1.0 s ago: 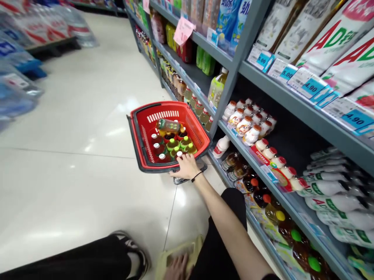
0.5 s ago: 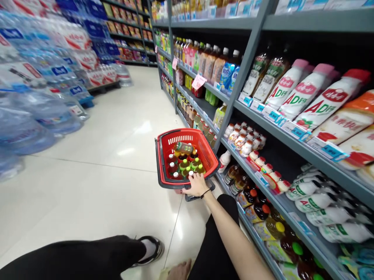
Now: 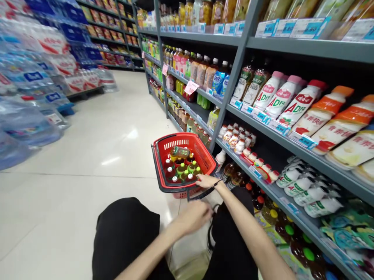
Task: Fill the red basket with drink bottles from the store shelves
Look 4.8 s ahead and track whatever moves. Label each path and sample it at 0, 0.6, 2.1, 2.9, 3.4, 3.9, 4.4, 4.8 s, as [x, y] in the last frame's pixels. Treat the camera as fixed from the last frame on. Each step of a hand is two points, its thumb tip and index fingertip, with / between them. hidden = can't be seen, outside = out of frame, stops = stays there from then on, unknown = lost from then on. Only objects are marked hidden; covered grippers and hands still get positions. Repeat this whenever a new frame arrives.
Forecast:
red shopping basket: [183, 163] [185, 163] [185, 163] [183, 159] [182, 157] [182, 154] stops
four-pack of white and yellow cartoon drink bottles: [231, 140] [231, 140] [231, 140] [231, 139] [235, 133] [211, 152] [186, 146] [194, 144]
left hand: [212, 213]/[209, 221] [232, 244]/[229, 238] unknown
right hand: [196, 177]/[199, 179] [238, 231]/[241, 237] [246, 223]/[250, 233] [228, 140]/[235, 137] [232, 132]/[239, 132] [209, 153]/[216, 151] [198, 152]/[204, 143] [205, 143]/[214, 139]

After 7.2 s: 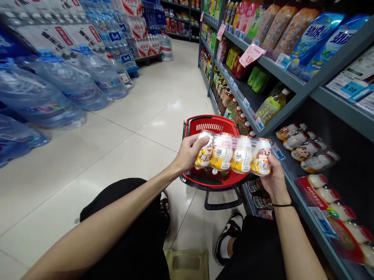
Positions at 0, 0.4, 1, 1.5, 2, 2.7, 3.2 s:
four-pack of white and yellow cartoon drink bottles: [233, 153] [235, 159] [234, 157] [235, 158] [236, 158] [244, 173] [248, 157]
left hand: [212, 137]/[210, 145] [214, 143]/[214, 148] [211, 140]/[210, 147] [211, 142]/[215, 144] [211, 146]/[214, 144] [217, 191]/[219, 176] [218, 162]/[233, 156]
right hand: [265, 155]/[260, 151] [266, 155]/[258, 155] [265, 159]/[259, 148] [267, 163]/[262, 150] [278, 157]/[264, 152] [286, 157]/[261, 156] [285, 155]/[279, 156]

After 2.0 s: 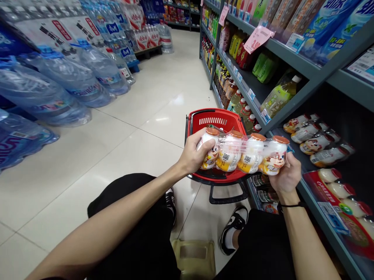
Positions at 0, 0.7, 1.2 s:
four-pack of white and yellow cartoon drink bottles: [242, 152] [250, 168] [254, 151]
left hand: [215, 139]/[218, 138] [222, 186]/[224, 171] [222, 157]/[239, 150]
right hand: [288, 151]/[272, 146] [297, 150]/[269, 150] [295, 149]/[288, 150]

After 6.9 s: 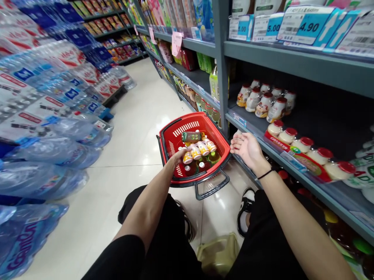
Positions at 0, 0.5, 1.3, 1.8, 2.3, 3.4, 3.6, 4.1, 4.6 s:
red shopping basket: [194, 149] [194, 149] [187, 151] [187, 150] [193, 148] stops
four-pack of white and yellow cartoon drink bottles: [259, 103] [259, 103] [255, 102] [263, 102] [245, 100] [173, 153] [174, 154] [176, 159] [175, 158]
left hand: [192, 146]/[194, 148] [193, 146]/[190, 146] [199, 166]/[198, 173] [183, 173]/[180, 181] [179, 163]/[183, 170] [130, 156]/[139, 152] [137, 152]/[148, 150] [138, 148]/[146, 152] [137, 148]/[146, 150]
right hand: [242, 135]/[237, 136] [252, 135]/[247, 138] [251, 101]/[254, 88] [251, 108]/[258, 98] [244, 111]/[245, 97] [184, 142]/[184, 143] [182, 153]/[187, 142] [182, 179]/[186, 160] [183, 178]/[189, 154]

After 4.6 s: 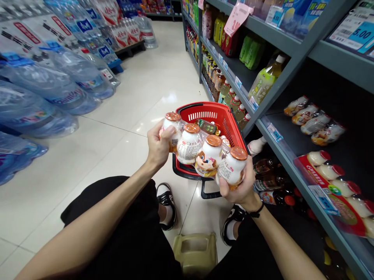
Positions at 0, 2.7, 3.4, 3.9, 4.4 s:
four-pack of white and yellow cartoon drink bottles: [202, 149] [242, 146] [213, 145] [213, 150] [215, 150]
left hand: [174, 126]/[177, 130] [209, 133]/[212, 133] [201, 140]/[201, 137] [202, 145]/[201, 141] [204, 147]/[206, 143]
right hand: [215, 179]/[230, 155] [285, 135]/[263, 139] [225, 141]/[230, 141] [222, 143]/[226, 146] unknown

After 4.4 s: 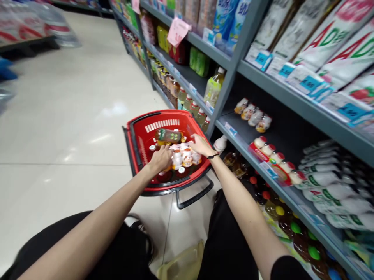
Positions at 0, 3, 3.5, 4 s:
four-pack of white and green AD milk bottles: hidden [357, 195] [252, 212] [183, 150]

